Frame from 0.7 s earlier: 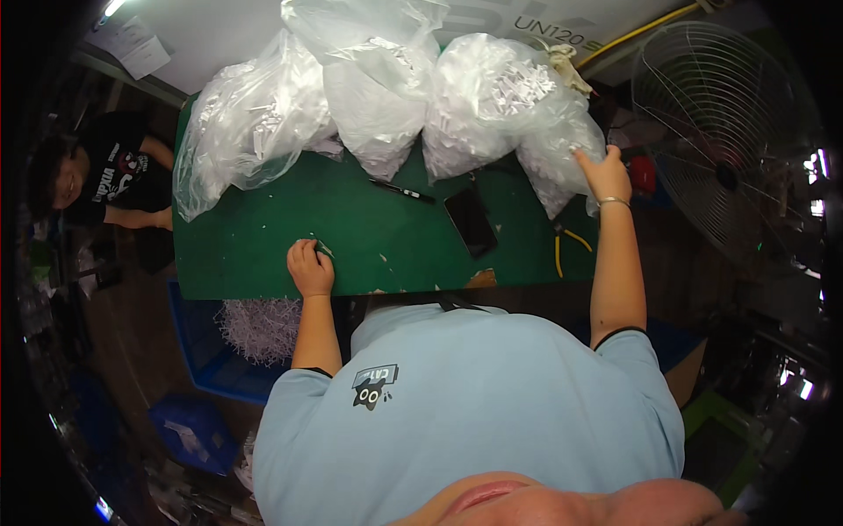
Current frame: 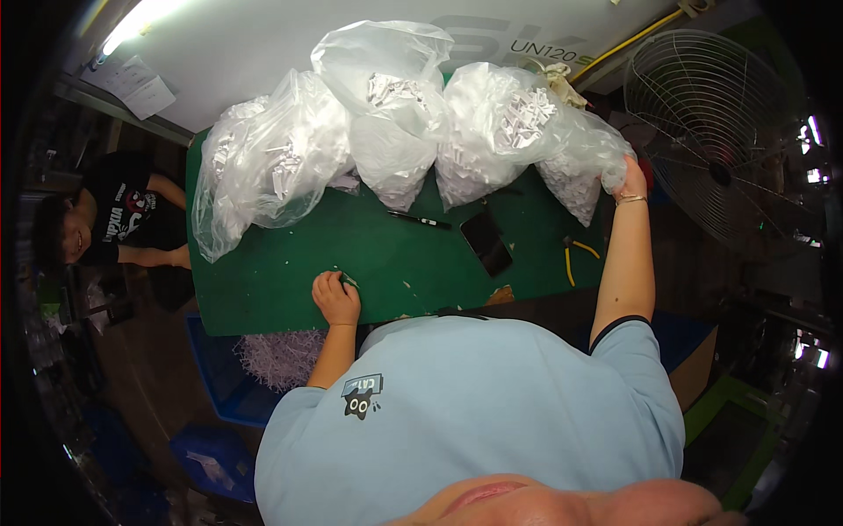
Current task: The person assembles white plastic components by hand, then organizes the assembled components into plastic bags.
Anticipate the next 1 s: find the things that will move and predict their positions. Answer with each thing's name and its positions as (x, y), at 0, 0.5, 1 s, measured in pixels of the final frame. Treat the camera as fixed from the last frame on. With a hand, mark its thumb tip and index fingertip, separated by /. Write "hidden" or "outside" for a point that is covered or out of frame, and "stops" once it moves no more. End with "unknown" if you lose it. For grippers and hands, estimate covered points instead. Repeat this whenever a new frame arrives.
small clear plastic bag of white components: (581, 162) (562, 165) (572, 171)
left hand: (345, 284)/(338, 273) (429, 277)/(425, 254) (504, 296)/(479, 298)
right hand: (621, 148)/(609, 143) (580, 157)/(575, 156) (584, 310)/(591, 291)

